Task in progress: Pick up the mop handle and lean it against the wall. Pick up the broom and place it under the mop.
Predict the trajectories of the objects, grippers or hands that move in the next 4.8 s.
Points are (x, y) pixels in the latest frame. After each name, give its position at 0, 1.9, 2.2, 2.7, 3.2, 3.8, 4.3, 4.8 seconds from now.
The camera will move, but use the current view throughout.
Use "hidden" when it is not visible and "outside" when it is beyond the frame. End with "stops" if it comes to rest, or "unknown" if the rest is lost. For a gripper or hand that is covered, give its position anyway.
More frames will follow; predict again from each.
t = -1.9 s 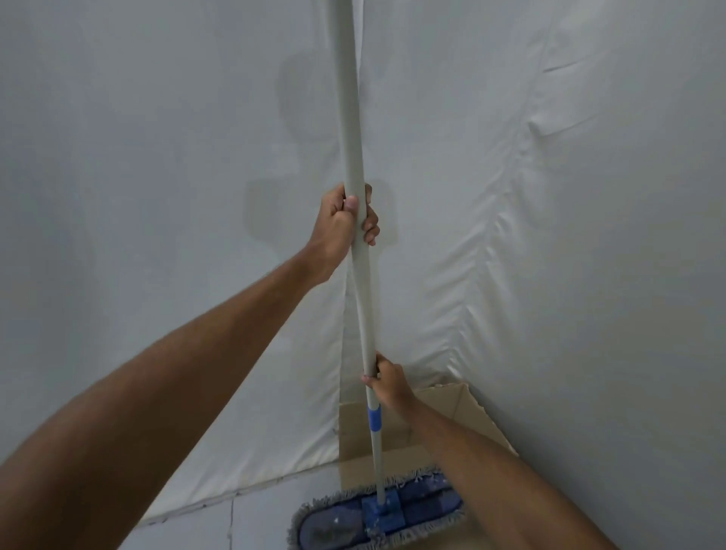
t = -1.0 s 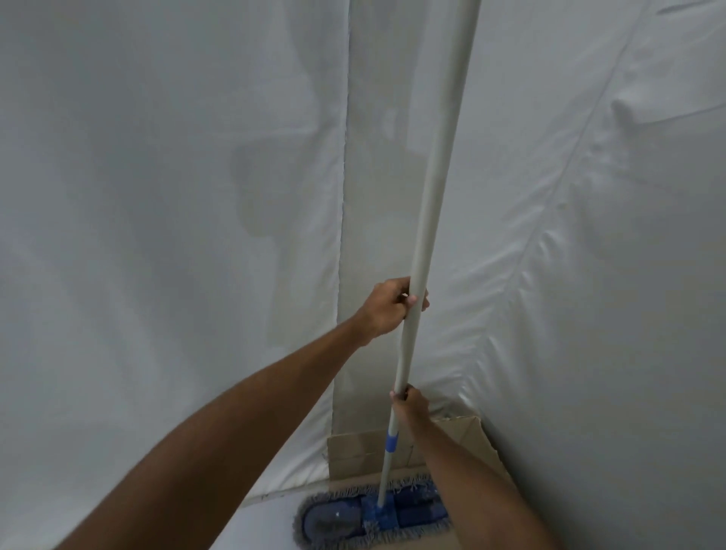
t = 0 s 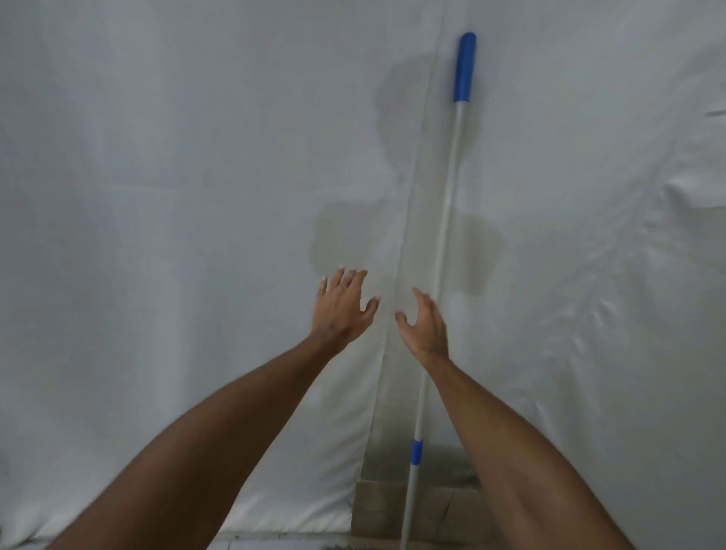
straw broom with striped grip: hidden hidden outside hidden hidden hidden outside (406, 456)

